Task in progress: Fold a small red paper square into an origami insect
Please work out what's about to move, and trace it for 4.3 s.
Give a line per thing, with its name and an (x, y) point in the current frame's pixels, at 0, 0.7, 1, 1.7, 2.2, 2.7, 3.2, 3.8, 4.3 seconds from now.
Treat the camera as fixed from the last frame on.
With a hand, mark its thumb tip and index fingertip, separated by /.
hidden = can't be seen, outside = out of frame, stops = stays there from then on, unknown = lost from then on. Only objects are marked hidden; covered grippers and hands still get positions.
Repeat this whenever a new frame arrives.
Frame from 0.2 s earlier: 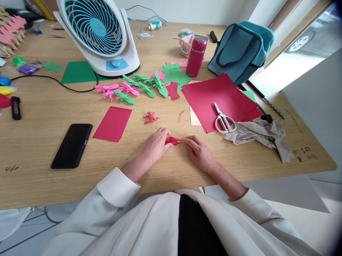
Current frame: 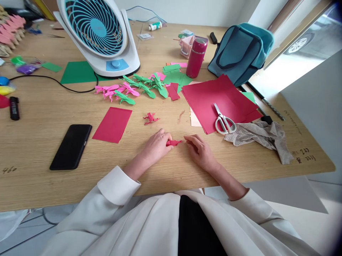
red folded paper piece: (173, 143) (173, 135) (169, 134) (173, 134) (168, 134) (168, 136) (170, 137) (175, 139) (173, 139)
left hand: (171, 145)/(171, 144) (179, 137)/(174, 140) (176, 136)/(170, 140) (176, 135)/(171, 141) (172, 131)/(168, 135) (169, 130)/(168, 135) (171, 133)/(169, 134) (171, 136)/(170, 139) (169, 135)/(170, 138)
right hand: (190, 145)/(183, 138) (175, 132)/(179, 133) (172, 131)/(176, 132) (177, 126)/(177, 134) (169, 136)/(171, 138) (168, 138)/(172, 142) (169, 138)/(173, 142) (171, 138)/(175, 142) (175, 145)/(173, 138)

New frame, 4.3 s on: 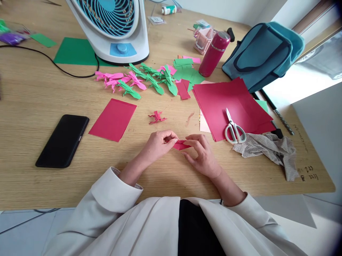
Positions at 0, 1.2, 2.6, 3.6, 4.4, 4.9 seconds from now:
red folded paper piece: (181, 145) (177, 155) (178, 156) (176, 156) stops
left hand: (178, 140)/(178, 143) (171, 162)/(176, 160) (176, 157)/(174, 160) (172, 156)/(172, 159) stops
right hand: (184, 152)/(182, 144) (182, 163)/(178, 163) (183, 160)/(180, 161) (181, 158)/(181, 160) (179, 158)/(179, 159) (178, 156)/(180, 160)

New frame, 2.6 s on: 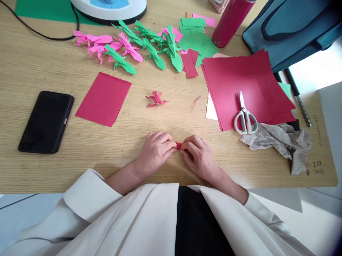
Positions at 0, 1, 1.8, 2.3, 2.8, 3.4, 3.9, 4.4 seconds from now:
left hand: (177, 147)/(174, 149) (172, 145)/(172, 148) (173, 143)/(172, 147) (173, 143)/(171, 146) (172, 143)/(171, 147) (170, 143)/(171, 146) (165, 142)/(166, 145) (175, 164)/(180, 147)

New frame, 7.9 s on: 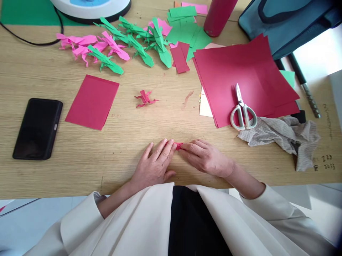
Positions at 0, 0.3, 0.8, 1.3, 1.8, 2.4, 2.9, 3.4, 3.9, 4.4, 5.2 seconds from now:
red folded paper piece: (179, 146) (179, 146) (180, 147) (179, 147) (172, 150) (160, 146) (166, 123) (166, 122) (167, 127) (166, 127) (173, 119)
left hand: (176, 169)/(177, 145) (177, 170)/(177, 146) (176, 170)/(177, 146) (175, 171)/(176, 146) (161, 158)/(156, 134) (169, 150)/(163, 149) (176, 123)/(167, 124) (173, 120)/(166, 126) (171, 117)/(166, 126) (168, 112)/(168, 123) (172, 117)/(169, 122)
right hand: (188, 158)/(177, 152) (188, 158)/(176, 152) (191, 161)/(182, 155) (178, 149)/(178, 145) (172, 152)/(176, 154) (162, 160)/(165, 152) (164, 130)/(162, 135) (165, 127)/(170, 137) (164, 129)/(167, 138) (163, 130)/(167, 139) (170, 120)/(169, 133)

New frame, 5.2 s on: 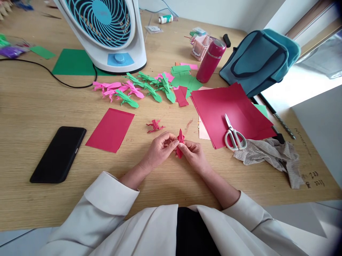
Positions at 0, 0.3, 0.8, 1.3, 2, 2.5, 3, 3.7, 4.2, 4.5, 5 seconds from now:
red folded paper piece: (180, 142) (178, 142) (176, 143) (176, 142) (173, 141) (174, 145) (172, 143) (170, 140) (175, 145) stops
left hand: (180, 141)/(177, 145) (180, 141)/(175, 145) (181, 144)/(174, 147) (180, 141)/(175, 146) (176, 136)/(170, 142) (178, 141)/(173, 145) (176, 137)/(168, 143) (173, 135)/(165, 141) (181, 142)/(176, 146) stops
right hand: (179, 143)/(177, 154) (175, 146)/(175, 154) (172, 149)/(176, 154) (172, 150)/(178, 153) (173, 152)/(176, 152) (175, 146)/(177, 157) (173, 148)/(177, 156) (174, 151)/(179, 157) (174, 149)/(177, 159) (175, 148)/(177, 156) (177, 145)/(177, 156)

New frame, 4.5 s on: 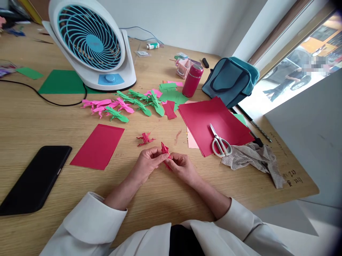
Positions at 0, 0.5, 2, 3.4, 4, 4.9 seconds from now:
right hand: (165, 159)/(169, 167) (167, 157)/(168, 168) (169, 166)/(162, 162) (167, 171)/(161, 172) (166, 167)/(167, 166) (165, 165)/(171, 156)

